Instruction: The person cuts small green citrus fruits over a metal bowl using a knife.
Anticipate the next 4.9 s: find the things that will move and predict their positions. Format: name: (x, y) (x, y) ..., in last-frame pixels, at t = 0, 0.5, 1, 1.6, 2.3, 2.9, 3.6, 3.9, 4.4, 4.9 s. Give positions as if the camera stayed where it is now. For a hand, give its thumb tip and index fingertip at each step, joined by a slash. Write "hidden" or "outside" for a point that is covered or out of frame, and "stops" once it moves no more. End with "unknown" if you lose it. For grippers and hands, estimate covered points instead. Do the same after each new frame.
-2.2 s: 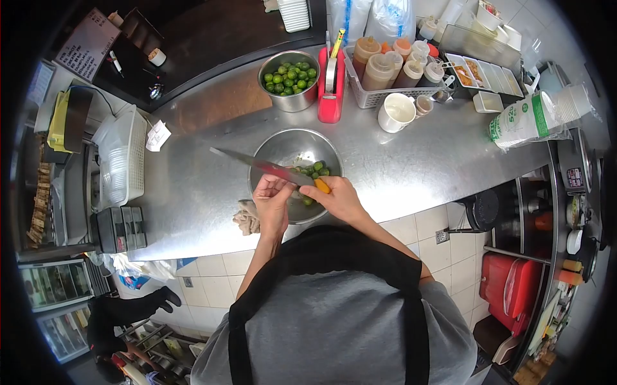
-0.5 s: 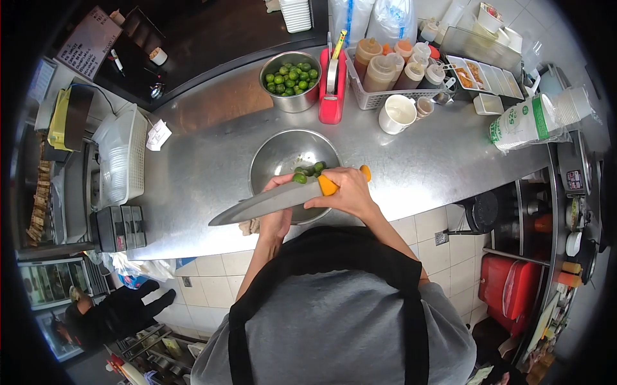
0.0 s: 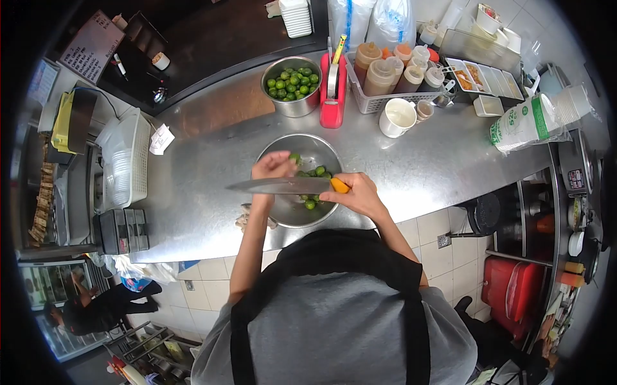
large knife with orange handle: (297, 186) (311, 160) (305, 164) (293, 194) (292, 173) (287, 176) (291, 188) (290, 192) (290, 172) (289, 199)
left hand: (290, 163)/(287, 154) (293, 156)/(295, 137) (294, 192)/(295, 179) (288, 189)/(289, 178) (296, 192)/(288, 180) (296, 194)/(292, 186) (292, 191)/(290, 176) (289, 192)/(288, 179) (293, 192)/(288, 182) (287, 190)/(288, 180)
right hand: (321, 199)/(340, 195) (332, 179)/(340, 192) (327, 181)/(337, 198) (305, 208)/(330, 195) (309, 190)/(320, 211) (308, 191)/(326, 204) (304, 202)/(330, 200) (303, 207)/(329, 199) (308, 190)/(320, 210) (303, 213)/(327, 198)

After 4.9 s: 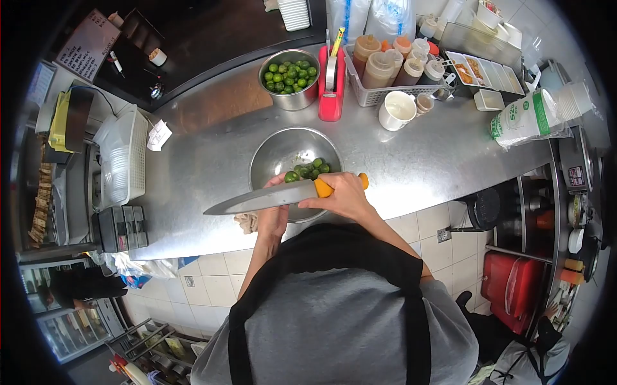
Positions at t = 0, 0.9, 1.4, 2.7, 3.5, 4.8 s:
large knife with orange handle: (287, 193) (298, 184) (301, 169) (290, 193) (296, 165) (288, 166)
small green citrus fruit: (292, 177) (283, 168) hidden hidden hidden hidden
left hand: (285, 184)/(286, 174) (275, 172)/(279, 164) (290, 114)/(285, 96) (282, 182)/(289, 173) (291, 187)/(284, 178) (291, 187)/(283, 176)
right hand: (301, 207)/(326, 192) (315, 197)/(339, 190) (321, 184)/(334, 189) (302, 207)/(329, 189) (309, 178)/(317, 208) (304, 185)/(318, 205)

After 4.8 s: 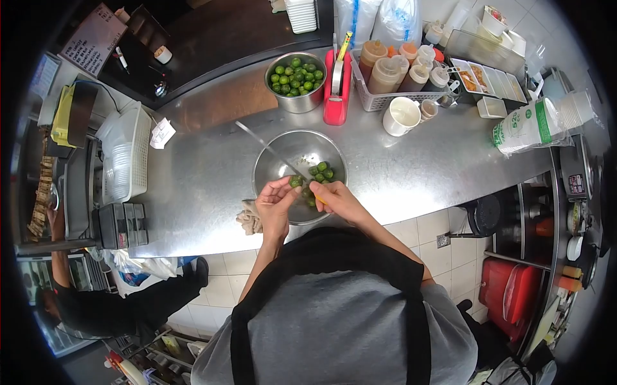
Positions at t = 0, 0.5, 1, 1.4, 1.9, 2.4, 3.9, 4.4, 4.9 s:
large knife with orange handle: (293, 168) (292, 195) (295, 196) (299, 193) (312, 156) (301, 161) (293, 191) (286, 176) (291, 169)
left hand: (296, 190)/(288, 179) (286, 189)/(287, 180) (289, 189)/(291, 180) (287, 191)/(292, 185) (303, 131)/(294, 105) (292, 185)/(291, 178) (288, 184)/(294, 173) (292, 190)/(287, 179) (298, 190)/(292, 177)
right hand: (309, 188)/(321, 208) (306, 209)/(330, 196) (310, 207)/(333, 191) (319, 203)/(344, 198) (334, 177)/(341, 193) (324, 179)/(336, 198) (307, 205)/(332, 193) (306, 194)/(324, 206) (311, 187)/(323, 205)

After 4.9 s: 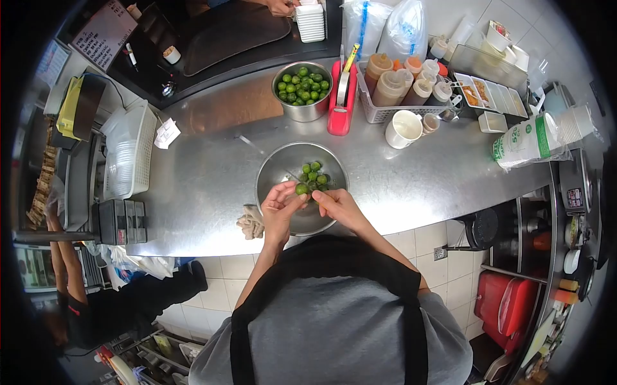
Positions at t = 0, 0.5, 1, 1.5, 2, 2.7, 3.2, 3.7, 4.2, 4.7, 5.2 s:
large knife with orange handle: (294, 177) (294, 193) (293, 191) (295, 185) (303, 199) (306, 188) (317, 165) (312, 169) (298, 200) (297, 203) (297, 184)
small green citrus fruit: hidden hidden hidden hidden hidden hidden hidden (289, 172) (300, 188) stops
left hand: (300, 197)/(295, 185) (295, 197)/(292, 181) (295, 197)/(290, 184) (290, 195)/(289, 185) (287, 196)/(286, 186) (303, 203)/(298, 196) (300, 146)/(300, 123) (288, 176)/(289, 166) (292, 195)/(296, 179) (296, 198)/(296, 186) (301, 199)/(295, 186)
right hand: (314, 195)/(324, 214) (305, 208)/(330, 203) (305, 205)/(327, 208) (311, 202)/(333, 206) (317, 213)/(335, 200) (323, 203)/(339, 206) (334, 186)/(342, 202) (330, 187)/(338, 205) (311, 213)/(331, 201) (310, 218)/(330, 199) (311, 203)/(323, 214)

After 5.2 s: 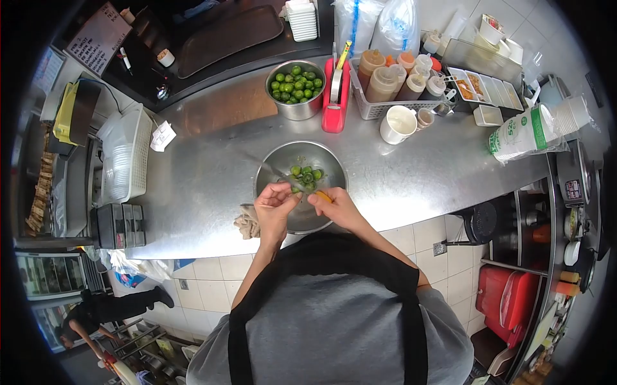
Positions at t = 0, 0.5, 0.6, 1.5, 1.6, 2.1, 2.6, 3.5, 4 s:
large knife with orange handle: (292, 182) (292, 181) (294, 188) (295, 203) (302, 195) (303, 195) (301, 182) (313, 166) (293, 196)
small green citrus fruit: hidden hidden hidden hidden hidden hidden hidden (283, 173) (292, 181)
left hand: (297, 196)/(290, 183) (287, 193)/(284, 188) (290, 194)/(287, 189) (283, 194)/(282, 185) (278, 194)/(278, 185) (278, 194)/(283, 187) (286, 106)/(277, 86) (280, 178)/(281, 166) (285, 190)/(288, 174)
right hand: (306, 200)/(319, 211) (308, 198)/(329, 201) (308, 202)/(327, 202) (310, 214)/(332, 199) (317, 208)/(340, 195) (319, 208)/(340, 194) (320, 198)/(341, 199) (324, 186)/(338, 195) (306, 210)/(332, 198)

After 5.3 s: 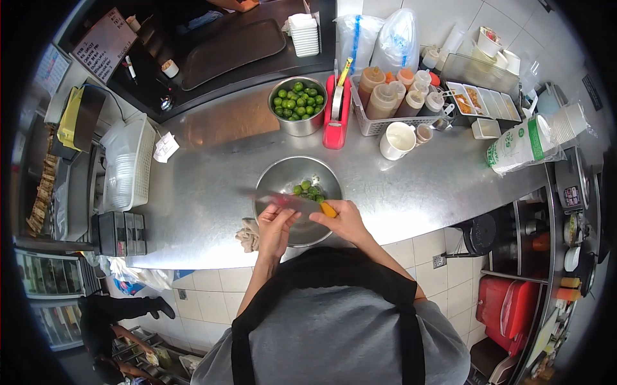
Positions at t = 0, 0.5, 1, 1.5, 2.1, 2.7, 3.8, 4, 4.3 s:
large knife with orange handle: (298, 203) (304, 209) (303, 203) (315, 180) (318, 178) (296, 209) (306, 184) (313, 182) (297, 191)
small green citrus fruit: hidden (290, 201) (296, 187) hidden hidden hidden hidden hidden hidden
small green citrus fruit: hidden hidden hidden hidden (309, 186) (302, 194) (303, 200) (303, 198) (299, 202)
left hand: (288, 209)/(289, 199) (282, 208)/(286, 198) (288, 189)/(292, 181) (300, 172)/(302, 160) (303, 190)/(305, 183) (291, 200)/(296, 188) (301, 207)/(296, 196) (302, 205)/(297, 194) (295, 205)/(293, 193)
right hand: (309, 217)/(326, 219) (318, 222)/(337, 208) (318, 216)/(340, 212) (329, 198)/(334, 213) (329, 197)/(340, 209) (311, 223)/(333, 210) (320, 201)/(322, 229) (324, 194)/(321, 228) (312, 208)/(324, 219)

